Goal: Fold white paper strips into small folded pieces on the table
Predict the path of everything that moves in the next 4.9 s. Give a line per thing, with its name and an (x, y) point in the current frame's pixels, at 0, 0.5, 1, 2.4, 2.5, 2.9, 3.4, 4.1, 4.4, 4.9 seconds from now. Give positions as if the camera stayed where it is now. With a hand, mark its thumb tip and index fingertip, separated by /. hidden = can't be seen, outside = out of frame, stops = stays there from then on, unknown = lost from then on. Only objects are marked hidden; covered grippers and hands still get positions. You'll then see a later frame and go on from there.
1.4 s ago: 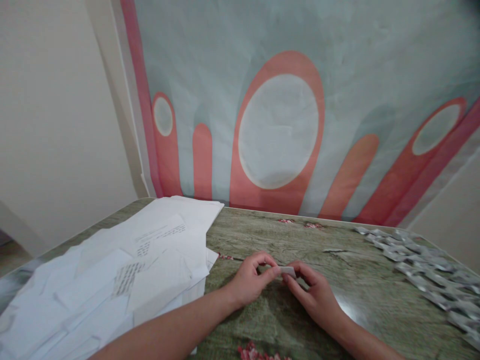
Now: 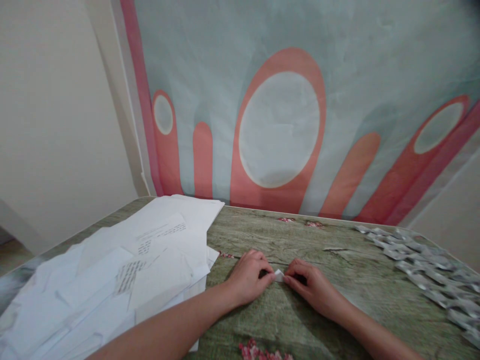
left hand: (276, 277)/(274, 279) (276, 273)/(272, 276) (277, 274)/(272, 276) (275, 276)/(272, 267) (275, 276)/(271, 267) (274, 277)/(271, 268) (276, 283)/(277, 277) (279, 292)/(282, 279) stops
right hand: (285, 277)/(289, 286) (285, 275)/(290, 283) (283, 275)/(290, 282) (284, 276)/(280, 272) (284, 277)/(276, 273) (283, 276)/(277, 279) (284, 277)/(275, 278) (285, 276)/(281, 259) (288, 276)/(285, 256) (291, 270)/(286, 267)

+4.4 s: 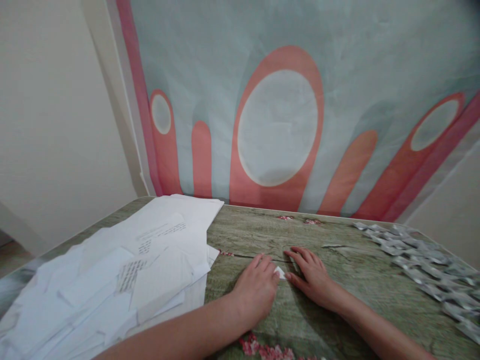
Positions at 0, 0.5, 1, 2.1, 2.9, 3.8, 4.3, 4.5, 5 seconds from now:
left hand: (277, 288)/(280, 275) (276, 287)/(283, 277) (277, 276)/(283, 273) (276, 275)/(280, 274) (280, 280)/(285, 274) (277, 274)/(285, 267) (278, 275)/(286, 269) (278, 273)/(284, 266) (284, 281)/(286, 270)
right hand: (288, 273)/(285, 254) (290, 267)/(285, 264) (284, 275)/(283, 277) (284, 275)/(283, 275) (287, 268)/(285, 274) (280, 281)/(279, 276) (280, 277)/(278, 275) (282, 274)/(276, 273) (280, 278)/(277, 277)

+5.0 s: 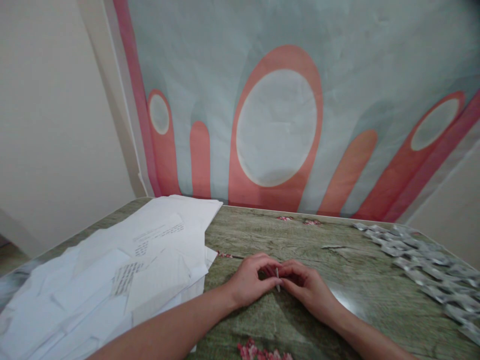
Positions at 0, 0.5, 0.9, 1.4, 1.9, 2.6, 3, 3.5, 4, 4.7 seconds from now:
left hand: (282, 284)/(285, 272) (279, 289)/(285, 273) (276, 282)/(287, 272) (274, 279)/(281, 273) (275, 289)/(277, 288) (274, 306)/(278, 288) (275, 301)/(279, 289) (276, 281)/(278, 282) (276, 275)/(272, 276) (275, 274)/(270, 274)
right hand: (279, 280)/(276, 279) (279, 280)/(276, 279) (282, 279)/(278, 279) (288, 281)/(278, 283) (289, 286)/(278, 288) (286, 287)/(275, 282) (285, 285)/(281, 288) (284, 281)/(279, 284) (283, 275)/(284, 283) (283, 274)/(286, 279)

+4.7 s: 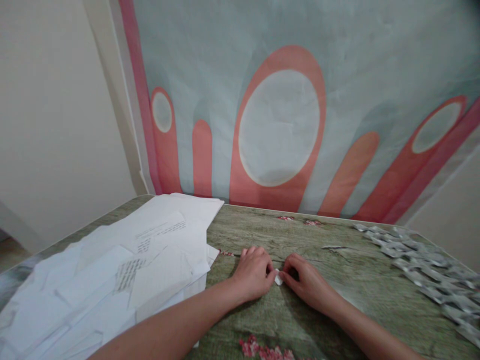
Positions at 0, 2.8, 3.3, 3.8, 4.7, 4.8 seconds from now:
left hand: (276, 273)/(271, 272) (279, 287)/(277, 283) (281, 286)/(276, 273) (279, 280)/(280, 270) (283, 272)/(279, 270) (285, 273)/(280, 271)

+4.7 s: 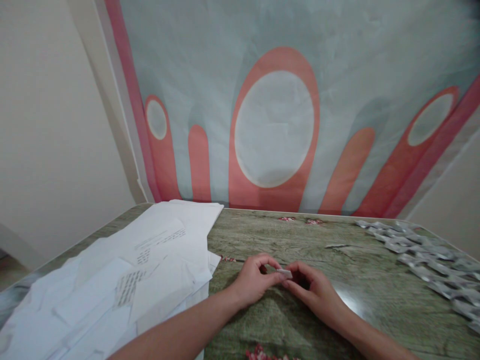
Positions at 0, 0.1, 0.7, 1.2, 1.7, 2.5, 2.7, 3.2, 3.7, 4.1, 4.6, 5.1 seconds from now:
left hand: (287, 276)/(282, 274) (289, 277)/(283, 275) (285, 283)/(284, 280) (276, 284)/(279, 284) (281, 279)/(279, 280) (281, 277)/(277, 277) (281, 277)/(276, 277) (279, 277)/(275, 271) (279, 277)/(276, 271) (282, 281)/(278, 276) stops
right hand: (284, 281)/(284, 281) (285, 281)/(286, 284) (294, 279)/(293, 286) (289, 283)/(287, 289) (289, 278)/(288, 285) (287, 274)/(290, 280) (287, 275)/(290, 280) (287, 275)/(289, 274) (285, 275)/(283, 275) (286, 277)/(285, 277) (286, 278)/(283, 273) (285, 278)/(282, 280)

